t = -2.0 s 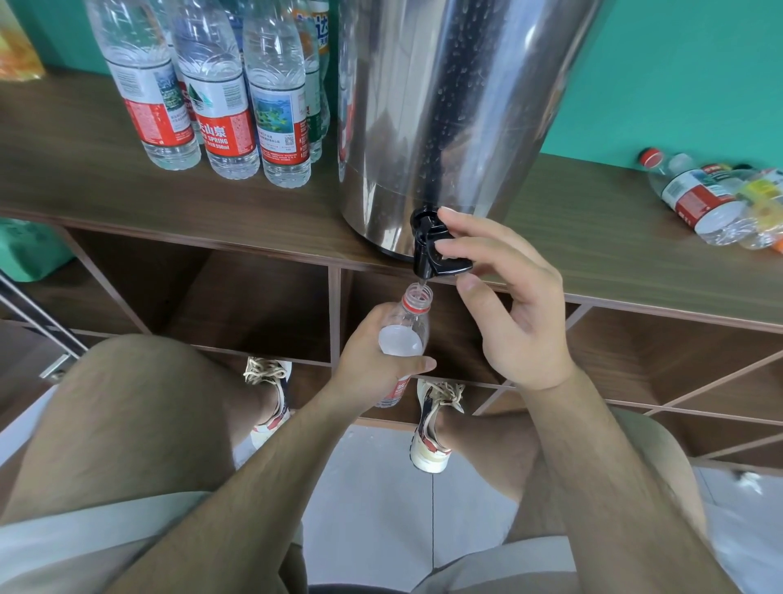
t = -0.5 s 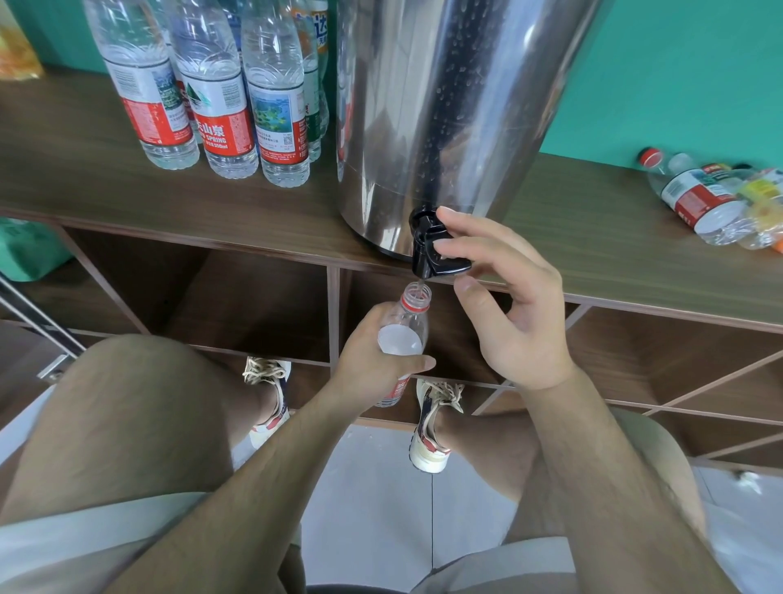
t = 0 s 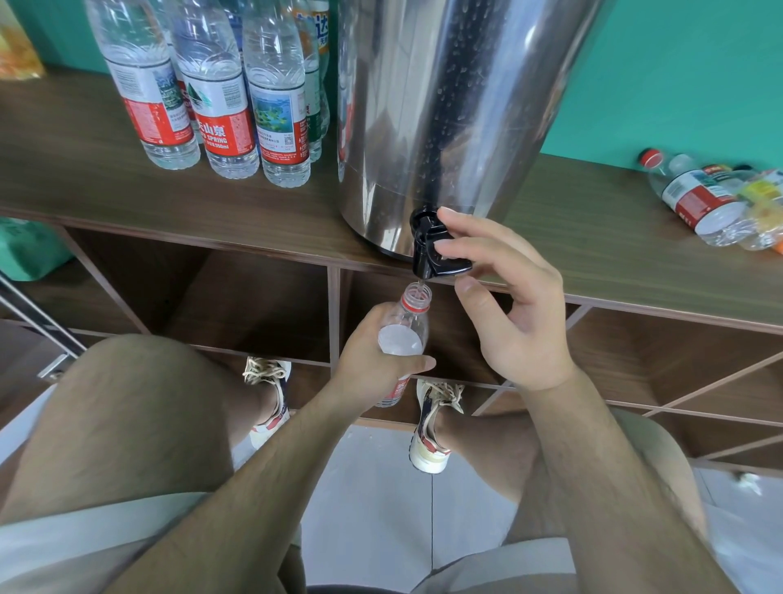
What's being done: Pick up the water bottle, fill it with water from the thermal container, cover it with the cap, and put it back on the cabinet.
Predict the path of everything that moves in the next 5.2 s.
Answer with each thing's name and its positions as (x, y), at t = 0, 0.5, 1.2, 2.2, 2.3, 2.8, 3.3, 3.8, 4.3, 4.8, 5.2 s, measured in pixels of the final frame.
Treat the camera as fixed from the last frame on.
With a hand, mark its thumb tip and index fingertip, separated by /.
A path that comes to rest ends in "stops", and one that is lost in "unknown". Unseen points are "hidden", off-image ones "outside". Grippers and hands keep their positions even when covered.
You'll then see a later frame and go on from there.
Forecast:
right hand: (469, 276)/(446, 247) (468, 275)/(445, 247) (469, 277)/(444, 249) (469, 277)/(445, 247) (470, 278)/(445, 248) (469, 277)/(445, 249) (471, 277)/(444, 249) (471, 276)/(444, 247) (451, 274)/(442, 247) (457, 266)/(436, 243) (458, 263)/(438, 239)

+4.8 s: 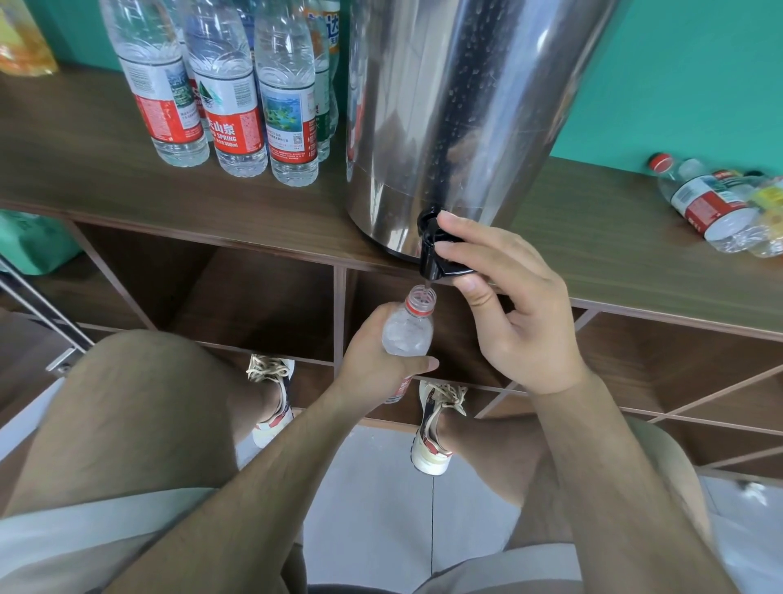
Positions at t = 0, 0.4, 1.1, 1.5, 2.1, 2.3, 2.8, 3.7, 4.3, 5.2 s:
clear water bottle with red and white label: (405, 344) (405, 342) (408, 340) (407, 339) (408, 335) (409, 337) (419, 345) (444, 413) (416, 377) (116, 100)
red bottle cap: hidden hidden hidden hidden (523, 265) (521, 266) (487, 269) (509, 347) (330, 195) outside
black dispenser tap lever: (451, 260) (454, 259) (458, 253) (450, 217) (447, 202) stops
left hand: (437, 359)/(411, 310) (438, 356)/(412, 307) (440, 354)/(414, 306) (441, 354)/(414, 304) (442, 349)/(416, 302) (443, 351)/(416, 304) (448, 368)/(429, 318) (482, 443)/(483, 386) (479, 386)/(462, 324) (152, 75)/(83, 25)
right hand: (464, 268)/(444, 244) (466, 265)/(445, 241) (472, 256)/(452, 238) (477, 218)/(458, 207) (495, 262)/(515, 244) (496, 266)/(527, 243) (487, 280)/(474, 257) (481, 351)/(521, 352) (439, 189)/(532, 248) (53, 59)/outside

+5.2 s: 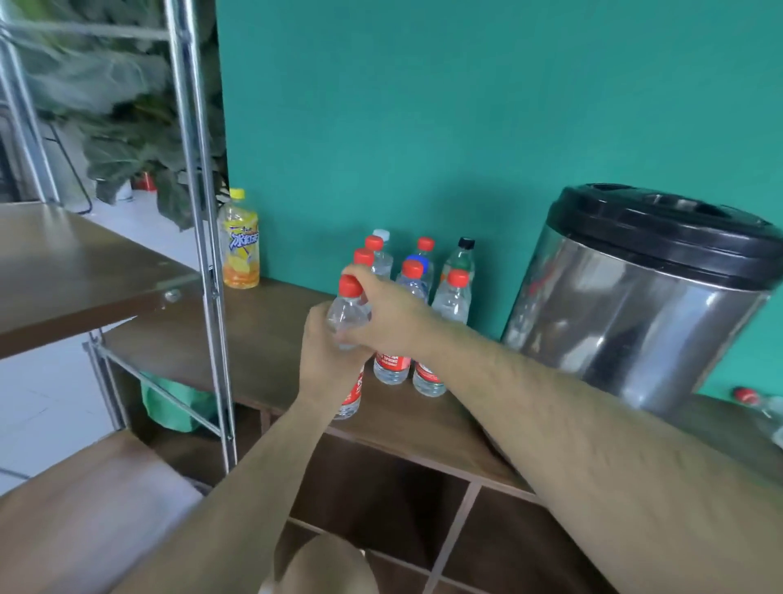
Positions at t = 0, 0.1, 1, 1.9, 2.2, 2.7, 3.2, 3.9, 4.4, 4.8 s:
clear water bottle with red and white picture label: (772, 419) (772, 419) (772, 419) (772, 419) outside outside (750, 591) outside outside outside
red bottle cap: (744, 396) (744, 396) (744, 396) (744, 396) (747, 395) (752, 418) (759, 457) (660, 498) (590, 527) (618, 469)
left hand: (381, 341)/(346, 310) (378, 347)/(341, 297) (538, 385)/(533, 341) outside outside outside outside outside outside outside
right hand: (336, 336)/(343, 282) (336, 327)/(344, 269) (589, 373)/(570, 350) outside outside outside outside (665, 555)/outside (638, 584)/outside (669, 543)/(664, 517)

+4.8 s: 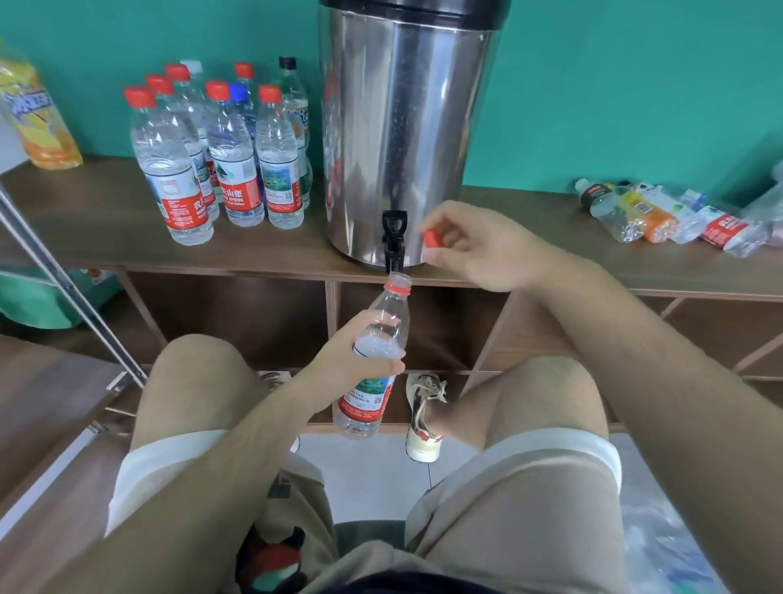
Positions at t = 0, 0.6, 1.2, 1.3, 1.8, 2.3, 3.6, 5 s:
clear water bottle with red and white picture label: (372, 360) (388, 340) stops
red bottle cap: (432, 240) (460, 265) hidden hidden hidden hidden hidden hidden
black dispenser tap lever: (394, 223) (394, 223) (393, 221) (396, 221) (397, 233) (401, 256) (412, 258) (410, 260)
left hand: (404, 364)/(392, 322) (416, 352)/(395, 310) (411, 346)/(388, 304) stops
right hand: (426, 255)/(424, 240) (449, 264)/(458, 255) (395, 209)/(389, 203) (388, 224)/(383, 206) (384, 235)/(392, 241) (392, 265)/(397, 249) (436, 288)/(408, 252) (429, 272)/(408, 255)

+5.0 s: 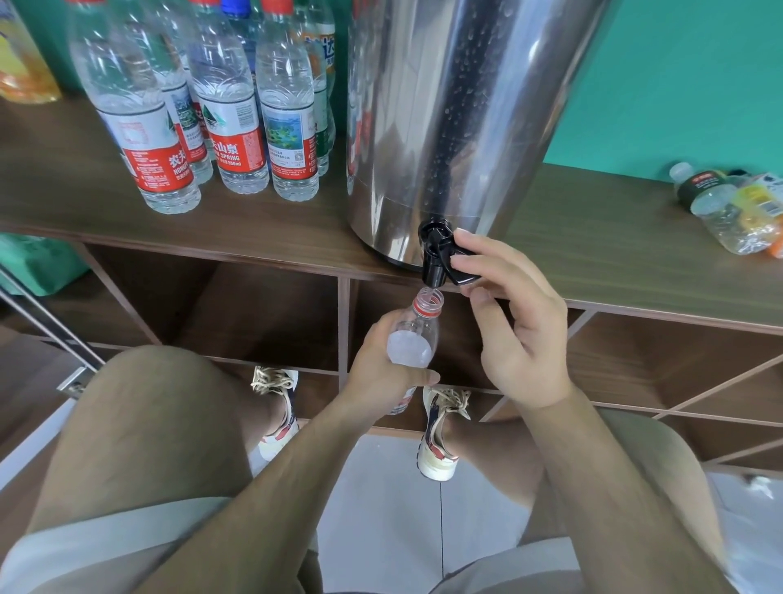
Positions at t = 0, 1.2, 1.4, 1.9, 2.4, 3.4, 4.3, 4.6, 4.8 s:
right hand: (487, 288)/(460, 262) (485, 311)/(458, 263) (486, 309)/(458, 261) (486, 310)/(458, 262) (485, 309)/(458, 263) stops

